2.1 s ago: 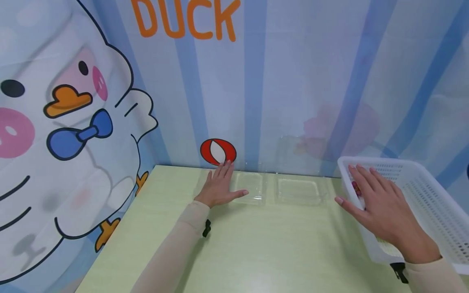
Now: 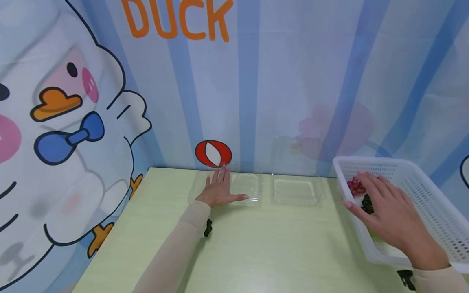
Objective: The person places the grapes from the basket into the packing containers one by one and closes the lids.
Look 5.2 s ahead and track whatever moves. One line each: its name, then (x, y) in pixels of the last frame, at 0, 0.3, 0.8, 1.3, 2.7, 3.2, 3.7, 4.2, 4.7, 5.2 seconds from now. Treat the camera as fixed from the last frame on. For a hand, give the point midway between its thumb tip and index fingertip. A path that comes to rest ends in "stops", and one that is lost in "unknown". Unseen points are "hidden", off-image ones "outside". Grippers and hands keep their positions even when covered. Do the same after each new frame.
right hand: (341, 185) (342, 185) (345, 183) (347, 179) (351, 176) (353, 175) (354, 175) (355, 175) stops

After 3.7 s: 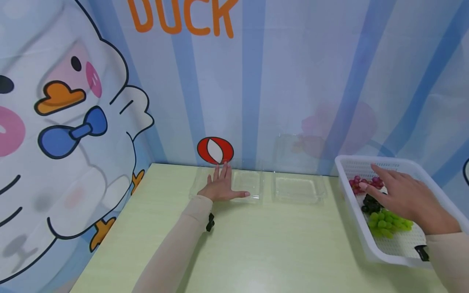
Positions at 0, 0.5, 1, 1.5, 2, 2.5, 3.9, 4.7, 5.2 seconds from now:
right hand: (357, 174) (358, 175) (360, 176) (361, 176) (363, 180) (363, 181) (367, 193) (366, 197) (368, 197)

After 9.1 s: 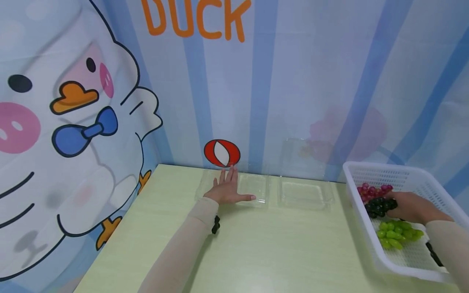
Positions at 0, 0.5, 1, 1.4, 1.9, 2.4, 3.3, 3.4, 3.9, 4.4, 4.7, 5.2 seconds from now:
bunch of black grapes: (382, 207) (382, 208) (383, 207) (383, 204) (384, 203) (387, 200) (390, 195) stops
right hand: (373, 202) (373, 202) (374, 201) (377, 199) (379, 199) (382, 200) (383, 201) (384, 201) (386, 198) stops

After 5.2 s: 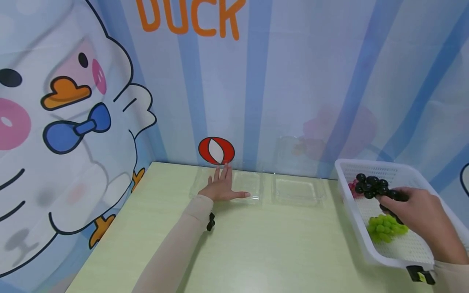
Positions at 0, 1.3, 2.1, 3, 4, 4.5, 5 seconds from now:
bunch of black grapes: (377, 189) (347, 175) (330, 172) (318, 171) (306, 172) (301, 170) (295, 170)
right hand: (377, 191) (339, 179) (324, 175) (312, 175) (302, 175) (298, 173) (293, 173)

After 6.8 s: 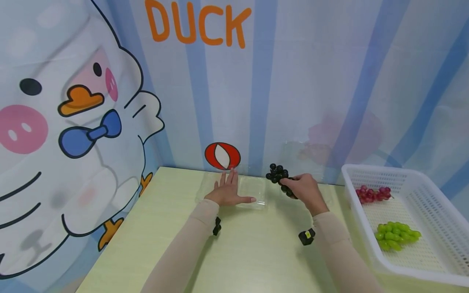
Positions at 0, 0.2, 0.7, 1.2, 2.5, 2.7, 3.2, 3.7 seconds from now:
bunch of black grapes: (280, 177) (278, 177) (270, 178) (265, 179) (255, 180) (254, 180) (252, 180) (249, 180)
right hand: (279, 182) (275, 181) (269, 184) (266, 183) (258, 185) (256, 185) (255, 183) (250, 182)

